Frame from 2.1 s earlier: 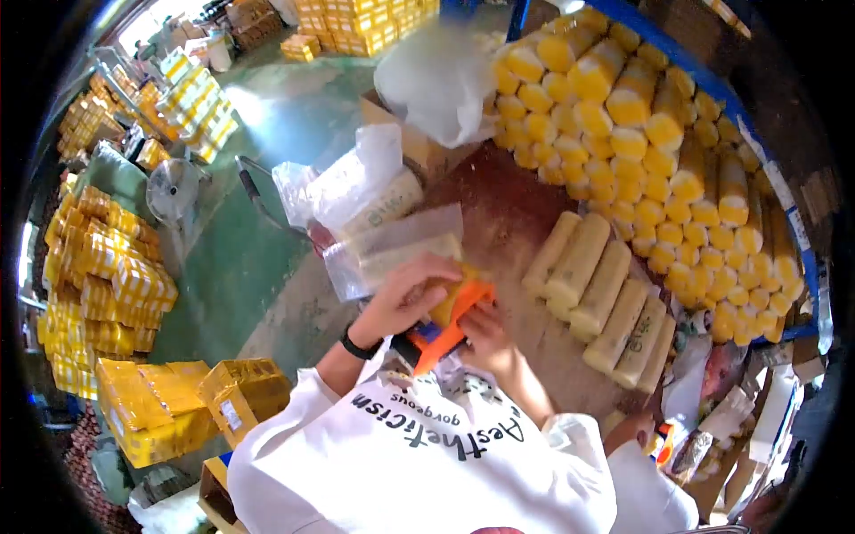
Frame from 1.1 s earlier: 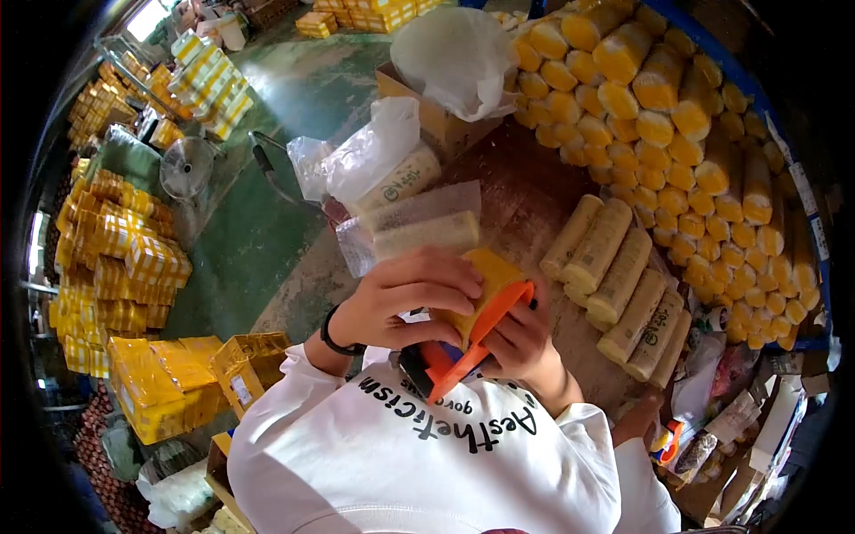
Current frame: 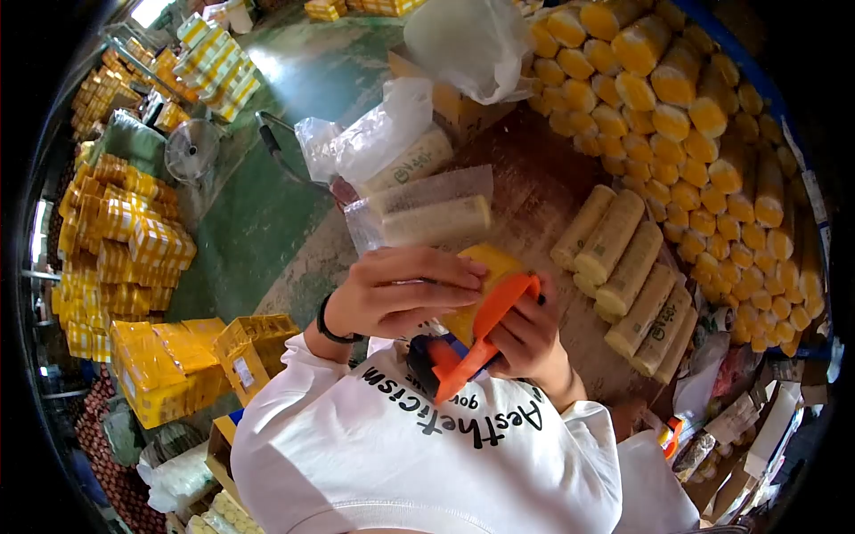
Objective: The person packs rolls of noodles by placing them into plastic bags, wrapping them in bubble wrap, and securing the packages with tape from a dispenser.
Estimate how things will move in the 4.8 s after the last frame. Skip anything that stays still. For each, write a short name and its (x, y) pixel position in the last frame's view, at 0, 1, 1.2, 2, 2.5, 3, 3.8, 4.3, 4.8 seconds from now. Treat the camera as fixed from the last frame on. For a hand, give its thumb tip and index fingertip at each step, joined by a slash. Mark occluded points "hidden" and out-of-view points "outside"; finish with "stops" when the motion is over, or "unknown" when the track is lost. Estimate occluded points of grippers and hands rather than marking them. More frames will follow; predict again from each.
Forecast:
orange tape dispenser with yellow tape: (481, 320) (478, 315) (477, 316) (476, 318) (473, 320) (473, 316) (482, 316) (481, 320) (506, 299)
strip of yellow tape: hidden hidden hidden hidden hidden hidden hidden (451, 266) (461, 322)
left hand: (458, 313)/(473, 293) (449, 283)/(466, 267) (440, 281)/(459, 269) (450, 275)/(471, 263) (444, 283)/(460, 279) (449, 292)/(452, 276) (407, 273)/(424, 278) (443, 255)/(443, 247) (435, 345)/(440, 345)
right hand: (484, 350)/(481, 325) (484, 340)/(479, 316) (483, 342)/(480, 317) (490, 345)/(480, 319) (491, 347)/(482, 321) (489, 347)/(479, 322) (473, 349)/(482, 316) (481, 349)/(487, 320) (482, 316)/(492, 288)

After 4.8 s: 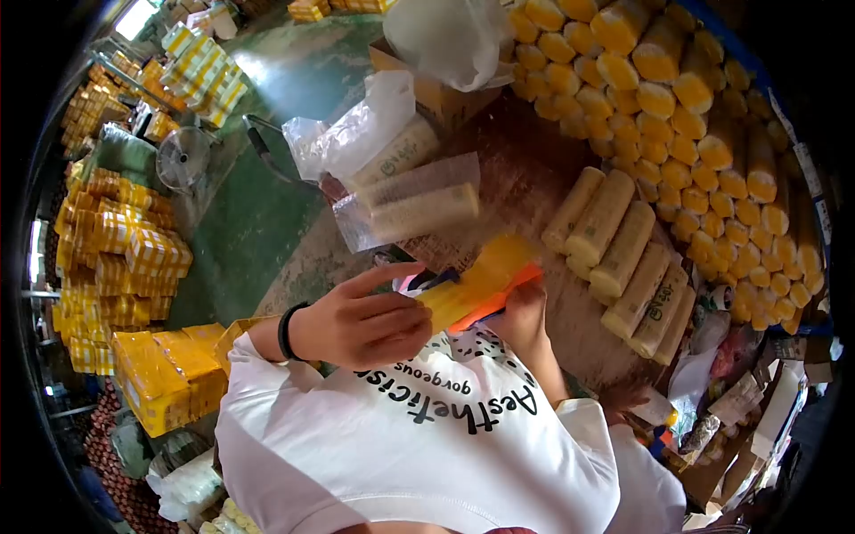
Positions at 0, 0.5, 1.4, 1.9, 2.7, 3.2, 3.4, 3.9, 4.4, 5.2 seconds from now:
orange tape dispenser with yellow tape: (494, 283) (511, 270) (487, 241) (517, 200) (509, 212) stops
strip of yellow tape: (442, 303) (436, 291) (433, 223) (438, 182) (412, 235) (604, 219) (553, 222) (485, 209) (465, 213) (478, 233)
bagged roll of noodles: (425, 212) (425, 212) (425, 212) (425, 212) (425, 212) (425, 212) (425, 212) (429, 213) (420, 211) (429, 230)
clear bubble wrap sheet: (406, 196) (406, 196) (406, 196) (406, 196) (406, 196) (415, 178) (411, 180) (405, 191) (398, 185) (408, 216)
left hand: (417, 328)/(421, 327) (400, 312)/(400, 304) (396, 229)/(401, 229) (436, 201)/(429, 188) (388, 204)/(391, 186) (443, 177)/(443, 160) (441, 183)/(434, 176) (415, 212)/(416, 196) (403, 186)/(408, 177) (417, 230)/(416, 222)
right hand: (469, 300)/(477, 270) (476, 294)/(496, 254) (493, 257)/(497, 245) (518, 216)/(532, 212) (432, 249)/(435, 240) (612, 226)/(607, 208) (557, 226)/(548, 218) (494, 203)/(481, 200) (466, 207)/(456, 207) (479, 228)/(476, 219)

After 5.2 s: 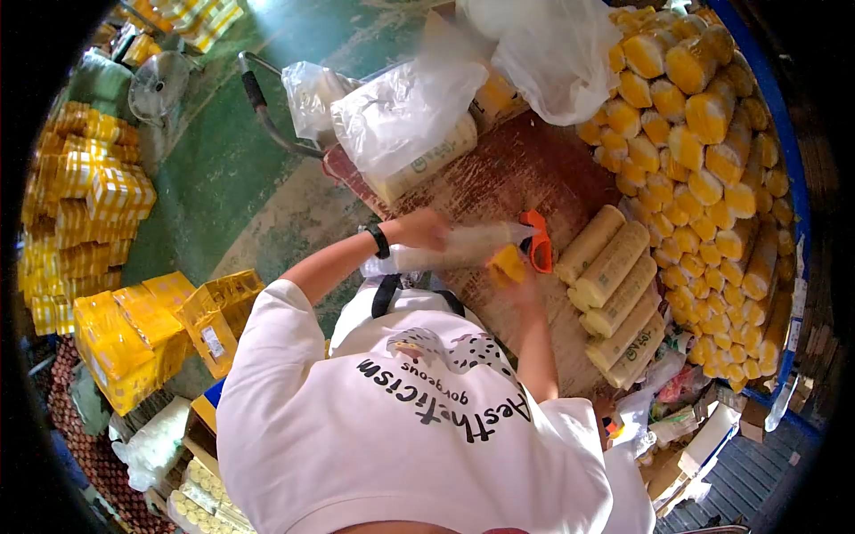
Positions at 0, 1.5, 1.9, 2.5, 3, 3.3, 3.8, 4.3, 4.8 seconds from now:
strip of yellow tape: (506, 264) (535, 216) (540, 216) (529, 288) (546, 269) (544, 256) (540, 249) (539, 292) (490, 283)
bagged roll of noodles: (454, 247) (457, 254) (458, 254) (452, 272) (456, 267) (457, 265) (462, 261) (455, 258) (438, 253)
clear bubble wrap sheet: (450, 247) (448, 263) (451, 261) (447, 275) (451, 272) (455, 270) (444, 259) (440, 255) (417, 251)
left hand: (445, 250)/(443, 237) (409, 249)/(406, 248) (411, 263)/(414, 247) (395, 279)/(409, 274) (411, 267)/(412, 258) (410, 249)/(411, 236) (470, 283)/(480, 244) (463, 287)/(483, 251) (461, 289)/(476, 259)
right hand: (510, 261)/(506, 247) (519, 244)/(524, 239) (528, 250)/(529, 243) (512, 322)/(514, 318) (519, 283)/(528, 281) (520, 271)/(528, 271) (540, 262)/(553, 240) (536, 284)/(543, 274) (490, 282)/(491, 262)

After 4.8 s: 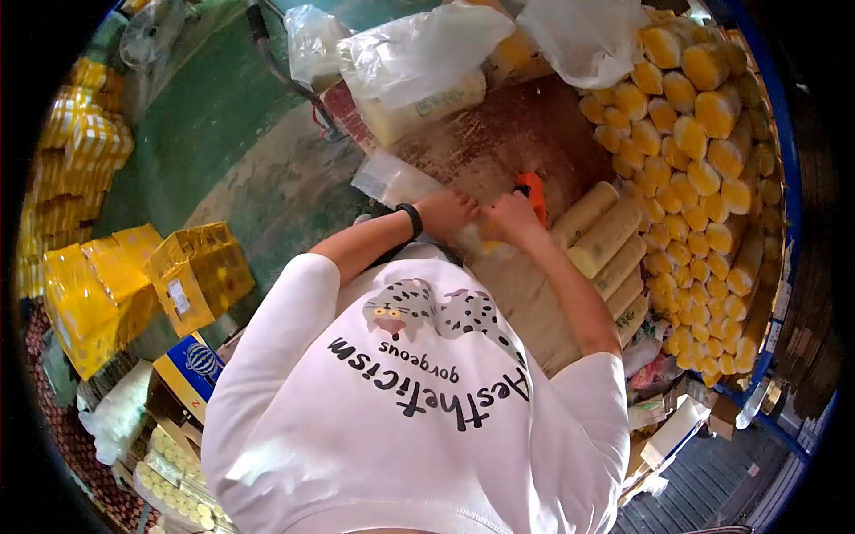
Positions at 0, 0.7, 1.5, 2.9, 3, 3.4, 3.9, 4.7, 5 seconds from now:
strip of yellow tape: (486, 238) (494, 233) (513, 229) (572, 269) (555, 264) (506, 231) (505, 220) (512, 201) (529, 201)
bagged roll of noodles: (432, 203) (436, 209) (446, 218) (456, 209) (454, 206) (440, 196) (438, 198) (451, 207) (450, 200)
clear bubble wrap sheet: (414, 194) (421, 203) (427, 208) (448, 205) (448, 203) (424, 186) (425, 189) (436, 199) (435, 191)
left hand: (453, 242)/(473, 211) (456, 247)/(495, 241) (463, 234)/(491, 248) (486, 214)/(488, 199) (485, 208)/(489, 199) (485, 205)/(485, 199) (483, 212)/(490, 212) (489, 207)/(494, 205) (491, 214)/(491, 213)
right hand: (487, 237)/(489, 216) (504, 215)/(497, 189) (555, 223)/(555, 204) (586, 265)/(597, 255) (567, 263)/(579, 250) (516, 229)/(529, 200) (513, 225)/(523, 198) (516, 201)/(516, 185) (541, 203)/(557, 187)

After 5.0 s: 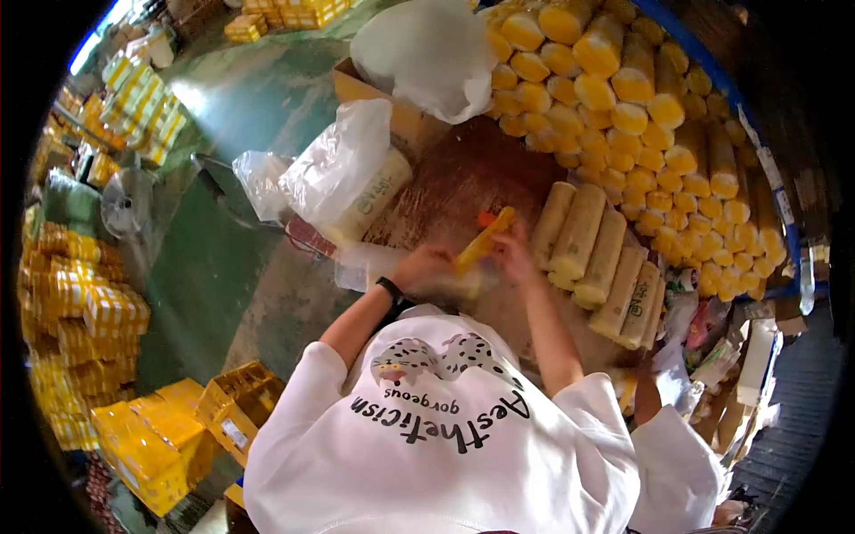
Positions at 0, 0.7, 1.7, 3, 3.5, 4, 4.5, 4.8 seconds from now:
strip of yellow tape: (482, 240) (486, 244) (468, 246) (462, 284) (460, 281) (457, 283) (454, 278) (452, 278)
bagged roll of noodles: (414, 272) (427, 272) (418, 274) (414, 291) (415, 292) (419, 298) stops
clear bubble wrap sheet: (398, 271) (414, 270) (406, 273) (400, 290) (400, 292) (405, 298) stops
left hand: (453, 268)/(454, 267) (457, 273)/(456, 270) (452, 274)/(450, 270) (452, 287)/(447, 283) (450, 268)/(445, 267) (450, 267)/(449, 268) (443, 265)/(443, 267) (441, 265)/(437, 264)
right hand: (494, 236)/(505, 214) (499, 221)/(507, 206) (471, 226)/(475, 204) (464, 245)/(464, 247) (464, 242)/(463, 242) (461, 247)/(462, 249) (456, 244)/(459, 240) (445, 247)/(450, 238)

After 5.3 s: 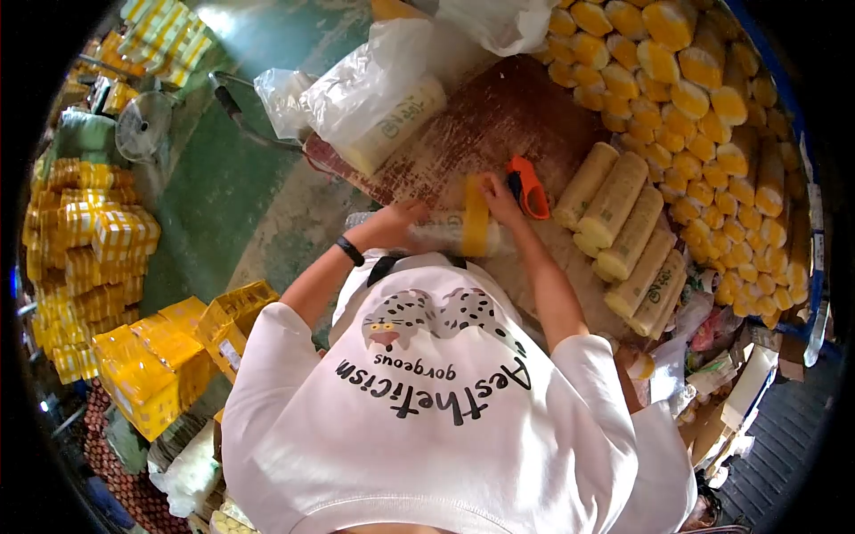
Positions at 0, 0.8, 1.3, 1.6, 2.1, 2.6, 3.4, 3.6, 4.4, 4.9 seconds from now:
strip of yellow tape: (476, 218) (473, 209) (475, 218) (477, 219) (486, 211) (488, 229) (486, 184) (491, 181) (509, 184) (509, 184)
bagged roll of noodles: (434, 232) (432, 229) (434, 231) (439, 224) (447, 214) (442, 221) (428, 177) (432, 174) (456, 183) (457, 183)
clear bubble wrap sheet: (427, 232) (425, 229) (426, 231) (432, 223) (441, 212) (435, 219) (420, 178) (424, 175) (450, 184) (451, 183)
left hand: (425, 251)/(426, 214) (414, 228)/(413, 220) (412, 237)/(421, 208) (415, 243)/(429, 202) (416, 207)/(435, 189) (413, 220)/(434, 202) (423, 168)/(418, 160) (414, 154)/(412, 156) stops
right hand: (478, 185)/(481, 180) (468, 180)/(469, 169) (469, 187)/(473, 175) (477, 190)/(484, 181) (489, 179)/(494, 174) (485, 202)/(498, 194) (482, 198)/(490, 163) (482, 182)/(492, 141) unknown

